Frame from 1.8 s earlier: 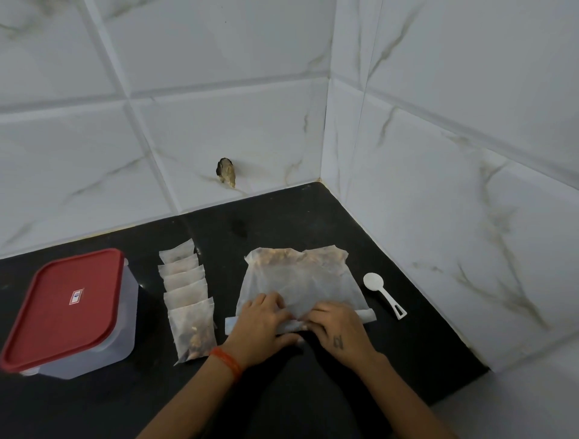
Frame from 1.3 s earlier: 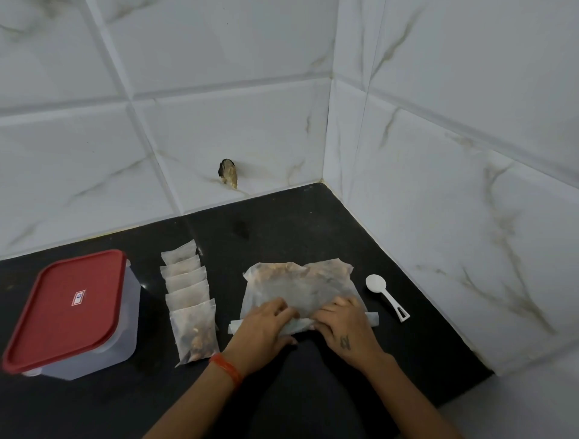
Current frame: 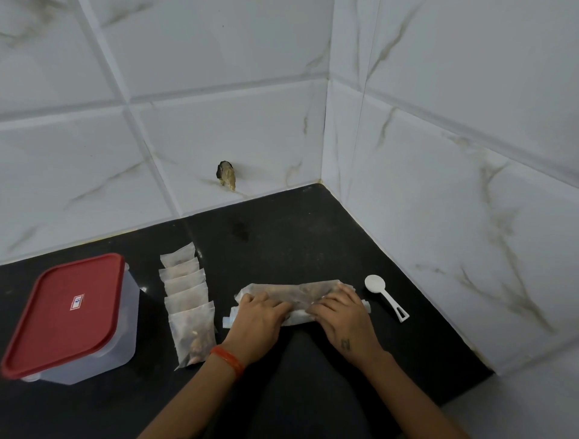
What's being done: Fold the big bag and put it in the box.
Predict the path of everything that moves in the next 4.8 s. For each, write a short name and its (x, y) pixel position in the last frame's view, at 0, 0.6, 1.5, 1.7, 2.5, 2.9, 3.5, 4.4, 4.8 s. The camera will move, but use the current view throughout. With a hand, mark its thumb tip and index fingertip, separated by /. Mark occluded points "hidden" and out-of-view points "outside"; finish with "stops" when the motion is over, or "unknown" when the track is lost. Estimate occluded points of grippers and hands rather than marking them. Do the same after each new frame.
big translucent bag of nuts: (297, 301) (297, 304) (292, 294) (293, 294) (342, 294) (343, 292) (341, 292) (350, 307) (350, 307)
left hand: (290, 317)/(292, 312) (286, 323)/(290, 313) (281, 316)/(275, 295) (270, 305)/(283, 279) (327, 263)/(327, 254) (337, 269)/(331, 259) (330, 266)/(333, 244) (61, 326)/outside (83, 369)/outside
right hand: (317, 310)/(311, 312) (312, 317)/(308, 313) (311, 302)/(312, 286) (315, 305)/(313, 279) (371, 303)/(368, 302) (358, 319)/(351, 299) (361, 318)/(348, 299) (113, 311)/(117, 284) (107, 344)/(88, 321)

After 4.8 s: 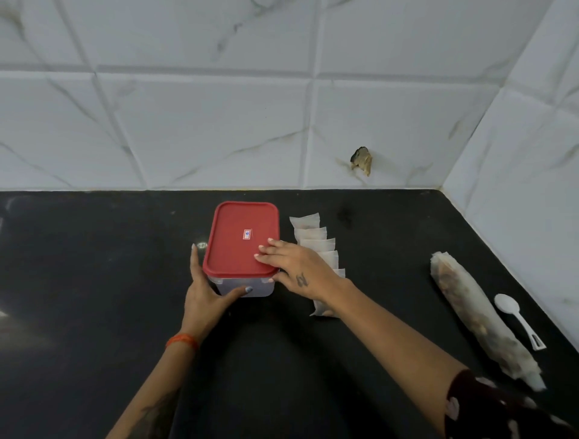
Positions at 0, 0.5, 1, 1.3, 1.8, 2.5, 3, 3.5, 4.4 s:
big translucent bag of nuts: (482, 317) (482, 317) (482, 317) (482, 317) (482, 317) (482, 317) (482, 317) (482, 317) (475, 305)
red plastic lid: (244, 238) (245, 236) (246, 194) (257, 197) (238, 280) (243, 346) (244, 356) stops
left hand: (250, 288)/(199, 243) (249, 287)/(217, 253) (246, 286)/(217, 253) (247, 296)/(217, 247) (157, 248)/(191, 250) (184, 358)/(178, 341) (195, 376)/(189, 350) (231, 343)/(221, 326) (476, 324)/(454, 299)
right hand: (270, 275)/(258, 252) (273, 266)/(261, 255) (278, 190)/(272, 188) (298, 198)/(290, 187) (297, 272)/(287, 268) (287, 338)/(300, 297) (292, 353)/(282, 312) (282, 333)/(270, 312) (490, 313)/(485, 300)

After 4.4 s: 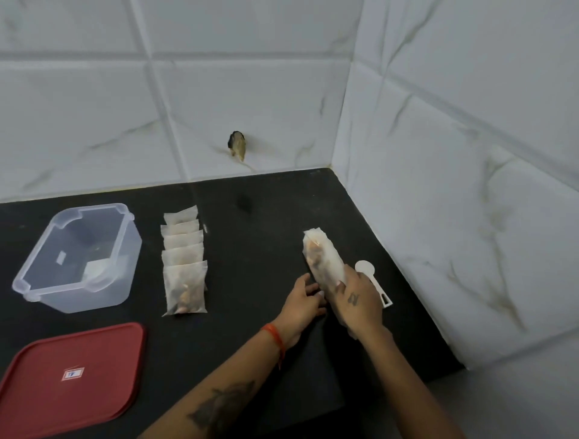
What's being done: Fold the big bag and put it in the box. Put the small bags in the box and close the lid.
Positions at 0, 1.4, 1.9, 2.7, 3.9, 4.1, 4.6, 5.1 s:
big translucent bag of nuts: (330, 276) (53, 243) (53, 235) (47, 243) (13, 246) stops
pair of small translucent bags: (185, 281) (185, 281) (185, 281) (185, 281) (184, 280) (187, 281) (185, 268) (165, 235)
left hand: (325, 294)/(314, 273) (39, 205)/(48, 185) (76, 252)/(76, 230) (87, 249)/(94, 222) (168, 284)/(155, 253) (174, 294)/(170, 278) (170, 272)/(166, 259) (147, 246)/(143, 229)
right hand: (340, 281)/(342, 269) (63, 236)/(71, 218) (68, 248)/(83, 248) (76, 267)/(90, 263) (194, 284)/(195, 272) (191, 290)/(198, 276) (192, 267)/(204, 257) (175, 240)/(181, 224)

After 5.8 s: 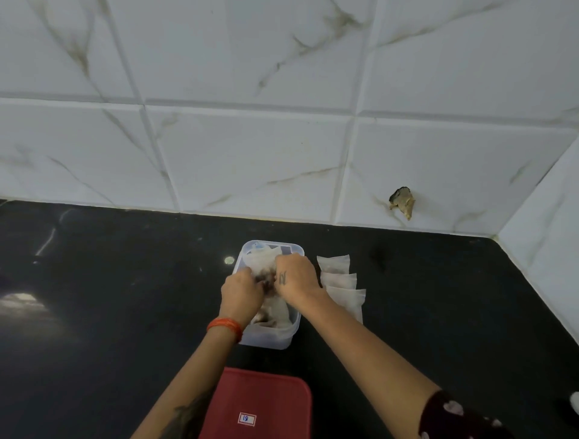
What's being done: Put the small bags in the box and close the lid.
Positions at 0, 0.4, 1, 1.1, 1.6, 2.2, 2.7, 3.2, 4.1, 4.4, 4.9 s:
pair of small translucent bags: (345, 296) (345, 296) (345, 296) (345, 296) (349, 307) (342, 292) (351, 291) (278, 273) (274, 285) stops
left hand: (258, 281)/(253, 278) (262, 280)/(263, 258) (266, 281)/(273, 254) (269, 284)/(273, 258) (345, 320)/(344, 288) (334, 303)/(328, 279) (343, 303)/(339, 280) (272, 284)/(258, 245) (271, 303)/(262, 273) (285, 288)/(279, 256) (340, 279)/(329, 255)
right hand: (280, 270)/(281, 266) (270, 281)/(271, 271) (272, 276)/(273, 270) (279, 274)/(271, 262) (359, 310)/(361, 289) (355, 301)/(355, 286) (362, 302)/(367, 281) (293, 281)/(292, 254) (275, 296)/(277, 268) (290, 278)/(285, 250) (350, 270)/(354, 254)

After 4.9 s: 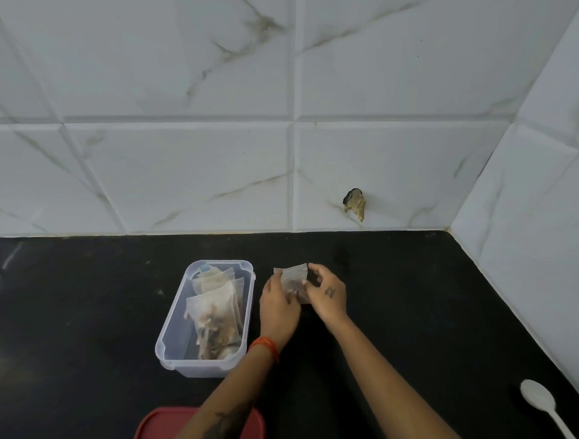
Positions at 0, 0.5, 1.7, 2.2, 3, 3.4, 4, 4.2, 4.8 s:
red plastic lid: (185, 425) (185, 425) (185, 425) (185, 425) outside (195, 436) (206, 281) (213, 282) (215, 304)
small translucent bag: (294, 281) (298, 282) (203, 338) (189, 367) (189, 367) (189, 367) (189, 367) (189, 367) hidden
left hand: (292, 292)/(281, 267) (289, 296)/(288, 279) (203, 338)/(211, 299) (178, 366)/(174, 334) outside (104, 432)/(121, 390) (175, 285)/(149, 261) (178, 276)/(173, 255) (177, 309)/(189, 284)
right hand: (303, 281)/(308, 263) (309, 295)/(308, 276) (209, 342)/(209, 310) (233, 357)/(227, 326) outside/(246, 401) (247, 392)/(244, 379) (250, 287)/(258, 271) (242, 289)/(251, 286) (241, 317)/(255, 291)

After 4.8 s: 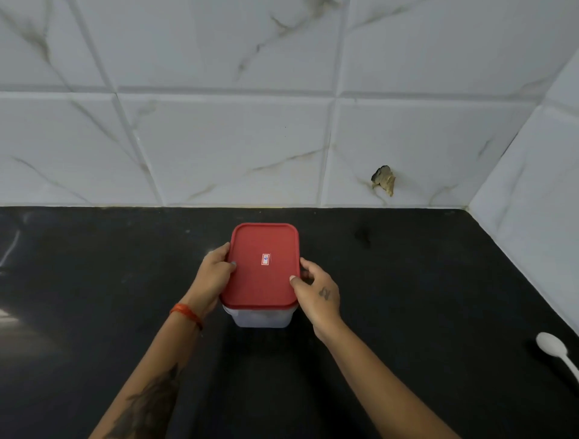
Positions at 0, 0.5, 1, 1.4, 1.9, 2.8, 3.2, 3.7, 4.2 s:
white plastic measuring spoon: (563, 357) (563, 357) (563, 357) (563, 357) (563, 357) (557, 358) (462, 312) (344, 288) (341, 287)
left hand: (232, 266)/(240, 246) (233, 263)/(225, 240) (260, 236)/(247, 216) (263, 236)/(248, 214) (378, 249)/(368, 224) (551, 370)/(576, 370) (461, 332)/(466, 317) (340, 305)/(351, 292) (337, 284)/(334, 266)
right hand: (294, 272)/(302, 252) (293, 273)/(303, 253) (269, 241)/(286, 217) (272, 239)/(284, 221) (392, 250)/(394, 228) (563, 368)/(554, 354) (469, 325)/(461, 309) (351, 302)/(344, 287) (351, 277)/(346, 273)

